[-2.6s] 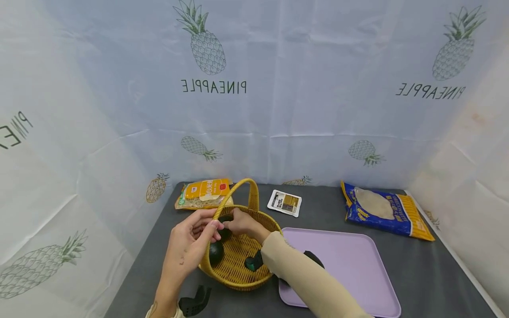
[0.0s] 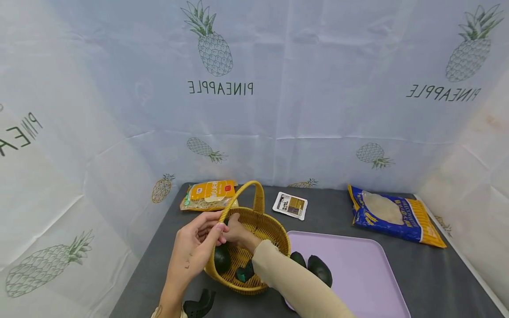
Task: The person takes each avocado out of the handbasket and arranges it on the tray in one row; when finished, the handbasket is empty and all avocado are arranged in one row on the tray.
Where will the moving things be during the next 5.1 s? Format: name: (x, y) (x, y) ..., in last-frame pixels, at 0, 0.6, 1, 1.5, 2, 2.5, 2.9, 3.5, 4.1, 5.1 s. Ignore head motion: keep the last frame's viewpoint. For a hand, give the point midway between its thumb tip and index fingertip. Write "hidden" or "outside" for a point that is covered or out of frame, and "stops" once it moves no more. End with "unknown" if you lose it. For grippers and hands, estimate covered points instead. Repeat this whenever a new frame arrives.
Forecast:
dark green avocado: (229, 230) (229, 230) (229, 230) (228, 230) (228, 231) (230, 234) (234, 230) (244, 227) (257, 224) (298, 224)

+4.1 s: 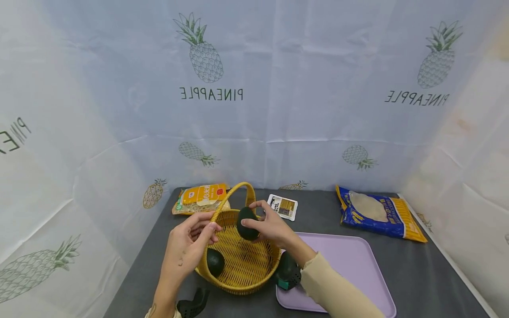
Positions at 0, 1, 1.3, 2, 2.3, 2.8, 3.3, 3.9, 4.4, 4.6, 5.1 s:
dark green avocado: (248, 223) (289, 222) (300, 226) (327, 242) (333, 252) (338, 269) stops
right hand: (244, 216) (288, 214) (299, 218) (327, 235) (333, 244) (337, 262) (332, 265) (333, 265) (336, 265) stops

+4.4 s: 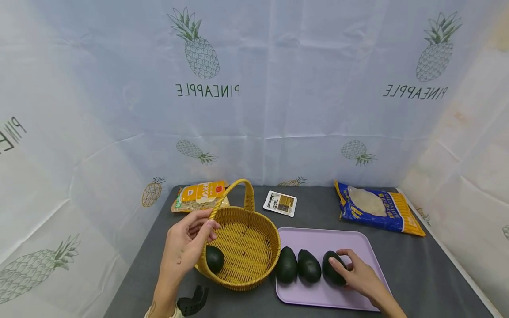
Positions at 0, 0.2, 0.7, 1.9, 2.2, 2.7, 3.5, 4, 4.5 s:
right hand: (334, 260) (336, 260) (338, 259) (274, 224) (256, 229) (232, 237) (213, 251) (210, 247) (206, 257)

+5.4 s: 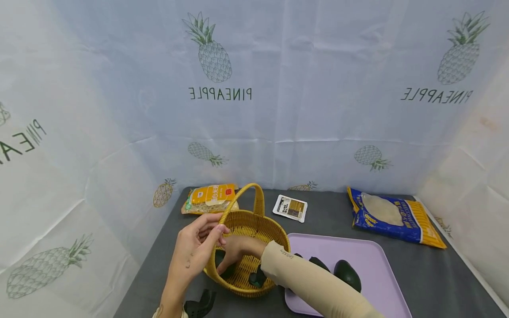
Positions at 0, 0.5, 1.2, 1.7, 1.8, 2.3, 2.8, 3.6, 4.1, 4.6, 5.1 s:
dark green avocado: (224, 264) (227, 262) (235, 248) (244, 238) (248, 235) (270, 231) (292, 227) (331, 232) (362, 245) (382, 273) (376, 283)
right hand: (214, 265) (219, 263) (225, 247) (237, 236) (240, 233) (265, 227) (288, 222) (329, 228) (362, 239) (381, 265) (373, 278)

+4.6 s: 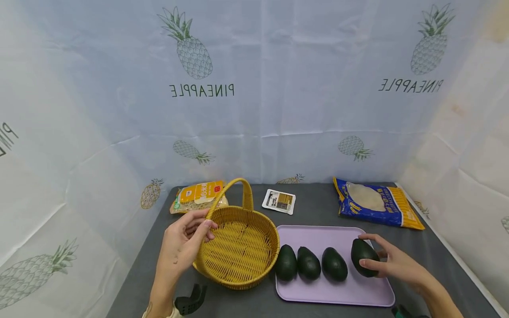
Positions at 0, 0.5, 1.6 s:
dark green avocado: (365, 258) (360, 267) (356, 269)
right hand: (364, 250) (357, 263) (358, 260)

